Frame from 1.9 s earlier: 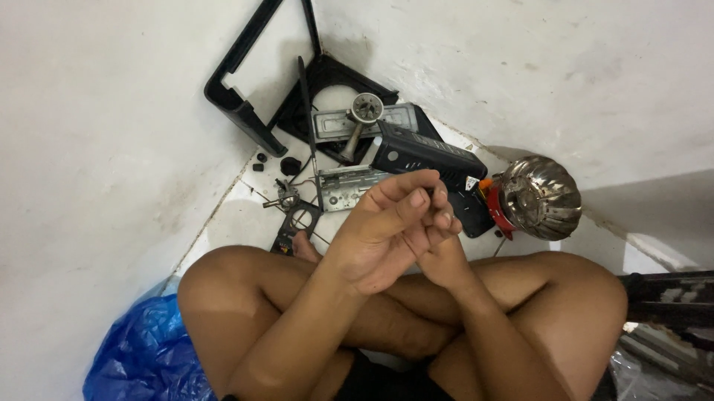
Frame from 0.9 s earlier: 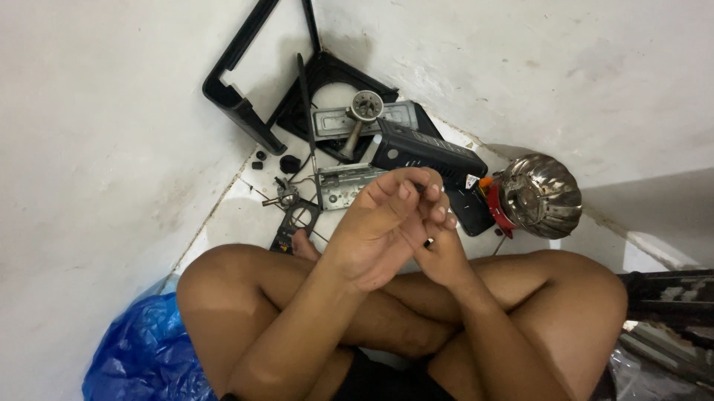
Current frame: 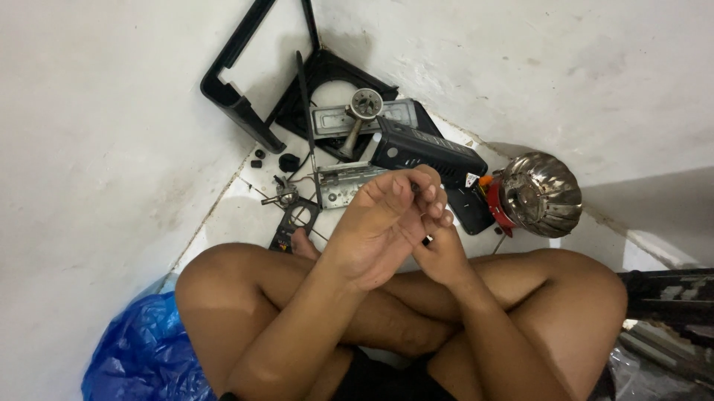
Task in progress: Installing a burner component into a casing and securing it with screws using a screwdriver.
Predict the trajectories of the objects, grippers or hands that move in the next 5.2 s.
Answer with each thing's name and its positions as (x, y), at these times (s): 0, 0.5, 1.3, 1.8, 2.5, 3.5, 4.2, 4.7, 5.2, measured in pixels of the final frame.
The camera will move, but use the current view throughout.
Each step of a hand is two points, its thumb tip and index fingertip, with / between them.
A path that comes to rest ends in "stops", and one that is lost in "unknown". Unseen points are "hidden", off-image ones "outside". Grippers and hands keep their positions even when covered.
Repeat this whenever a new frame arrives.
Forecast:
black-handled screwdriver: hidden (446, 216) (471, 204) (458, 215) (427, 234) (427, 231) (428, 237) (430, 238) (437, 251)
red camping stove with folding steel windshield and orange knob: hidden (417, 236) (417, 236) (408, 230) (379, 237) (378, 243) (378, 244) (380, 243) (381, 237)
left hand: (405, 177)/(433, 182) (441, 190)/(440, 194) (439, 205)/(440, 197) (427, 235)/(416, 222) (407, 244)/(402, 235) (403, 257)/(401, 245) stops
right hand: (407, 232)/(407, 229) (433, 217)/(431, 210) (452, 202)/(450, 199) (443, 209)/(439, 210) (415, 240)/(411, 236) (405, 247)/(411, 242) (407, 246)/(409, 245) (414, 247)/(411, 242) (438, 261)/(427, 250)

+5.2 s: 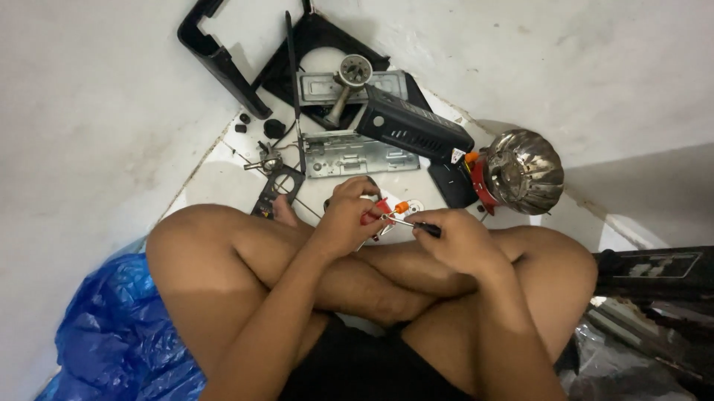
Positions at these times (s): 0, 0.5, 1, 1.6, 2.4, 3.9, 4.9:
black-handled screwdriver: (419, 226) (416, 225) (408, 224) (392, 214) (423, 212) (421, 195) (424, 193)
red camping stove with folding steel windshield and orange knob: (363, 207) (362, 209) (361, 206) (360, 202) (361, 198) (377, 191) (380, 188)
left hand: (385, 228)/(381, 219) (386, 229)/(382, 220) (386, 226)/(384, 217) (385, 223)/(382, 215) (385, 215)/(380, 208) (384, 210)/(381, 203) (379, 206)/(380, 200)
right hand: (420, 237)/(410, 225) (415, 234)/(410, 224) (412, 228)/(403, 222) (408, 216)/(410, 218) (433, 224)/(426, 205) (402, 204)/(403, 198) (408, 207)/(408, 195)

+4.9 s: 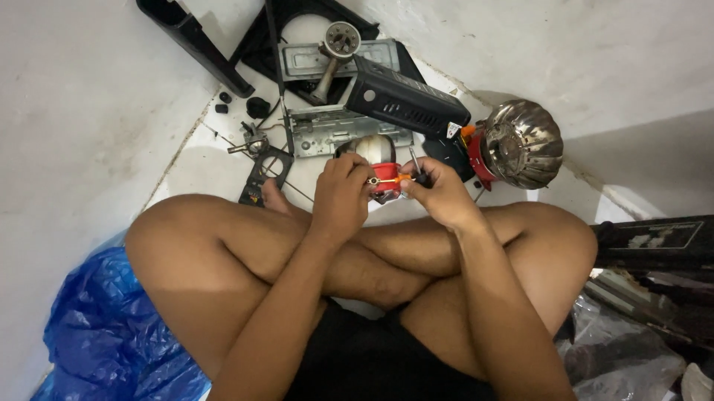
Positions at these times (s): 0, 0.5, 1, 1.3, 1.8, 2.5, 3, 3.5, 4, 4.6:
left hand: (373, 188)/(373, 181) (372, 185)/(373, 179) (373, 186)/(374, 180) (374, 185)/(374, 179) (373, 186)/(374, 180) (373, 185)/(374, 179) (375, 189)/(375, 182) (389, 197)/(383, 183) (387, 186)/(380, 188) (388, 184)/(381, 187)
right hand: (402, 188)/(403, 175) (400, 182)/(401, 181) (405, 168)/(406, 196) (404, 167)/(408, 195) (403, 173)/(403, 189) (402, 179)/(404, 190) (401, 160)/(403, 190) (392, 172)/(393, 182) (392, 183)/(388, 175) (394, 173)/(392, 180)

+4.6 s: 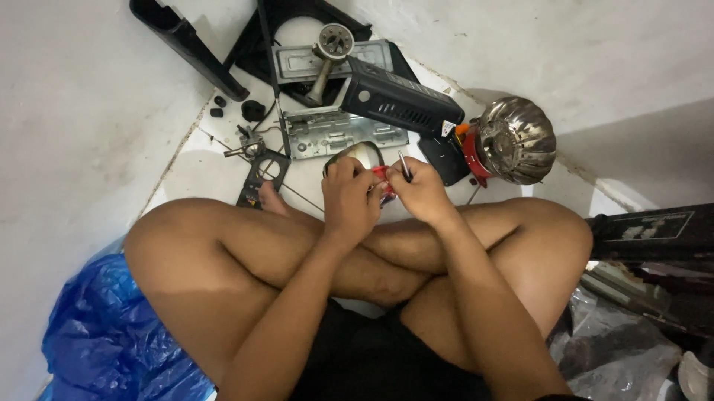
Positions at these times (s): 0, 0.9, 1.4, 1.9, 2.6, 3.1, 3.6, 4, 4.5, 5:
black-handled screwdriver: (406, 172) (411, 178) (398, 181) (417, 167) (417, 162) (413, 168) (413, 169) (426, 165) (421, 173) (411, 180)
red camping stove with folding steel windshield and orange knob: (360, 173) (358, 171) (357, 168) (358, 168) (371, 168) (374, 169) (371, 170) (373, 167) (374, 173) (374, 181)
left hand: (384, 185)/(378, 188) (373, 181)/(369, 181) (372, 177)/(368, 178) (374, 178)/(369, 178) (379, 190)/(374, 175) (376, 186)/(372, 178) (374, 183)/(369, 178) (374, 184)/(372, 177) (356, 166)/(336, 159) (363, 169)/(346, 178)
right hand: (390, 174)/(388, 180) (408, 184)/(400, 166) (401, 181)/(396, 164) (397, 183)/(393, 172) (404, 160)/(400, 172) (398, 163)/(396, 179) (398, 159)/(397, 178) (411, 160)/(406, 172) (404, 170)/(402, 173) (405, 194)/(397, 191)

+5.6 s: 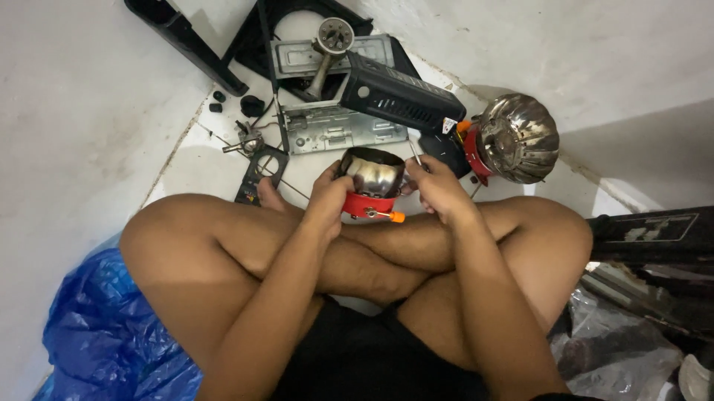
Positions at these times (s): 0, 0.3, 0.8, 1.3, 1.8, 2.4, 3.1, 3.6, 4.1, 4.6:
black-handled screwdriver: (422, 164) (414, 167) (428, 150) hidden hidden hidden hidden hidden (454, 132) (484, 129)
red camping stove with folding steel windshield and orange knob: (370, 184) (371, 184) (367, 173) (382, 160) (371, 160) (381, 159) (391, 142) (388, 154) (407, 167) (393, 151)
left hand: (357, 186)/(336, 161) (347, 146)/(337, 164) (336, 164)/(333, 161) (332, 153)/(328, 144) (316, 145)/(312, 140) (315, 140)/(319, 134) (375, 200)/(351, 132) (396, 214)/(365, 146) (411, 220)/(377, 138) (402, 216)/(359, 137)
right hand: (409, 162)/(407, 166) (402, 167)/(401, 161) (418, 158)/(415, 141) (429, 154)/(422, 146) (432, 150)/(420, 148) (434, 149)/(428, 149) (450, 134)/(436, 146) (445, 132)/(429, 157) (461, 130)/(438, 130) (477, 132)/(463, 125)

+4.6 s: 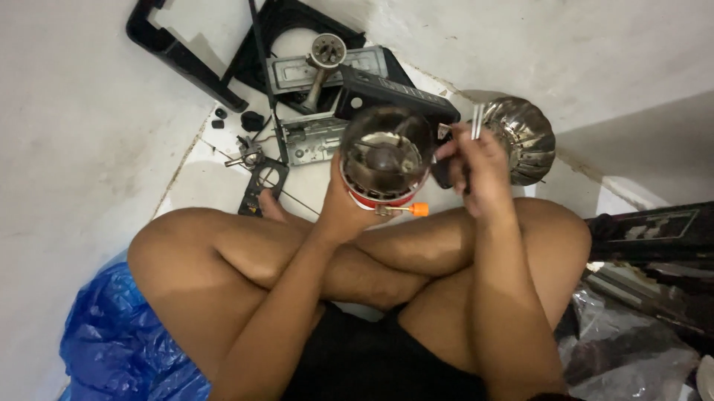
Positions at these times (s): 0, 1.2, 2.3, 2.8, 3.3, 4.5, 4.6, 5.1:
black-handled screwdriver: (475, 134) (422, 171) (425, 163) stops
red camping stove with folding steel windshield and orange knob: (386, 159) (372, 158) (367, 170) (369, 171) stops
left hand: (398, 221)/(353, 147) (323, 155)/(345, 144) stops
right hand: (469, 137)/(455, 131) (423, 151)/(409, 146) (416, 155)/(407, 151) (415, 156)/(407, 149) (416, 154)/(409, 144) (415, 154)/(409, 148) stops

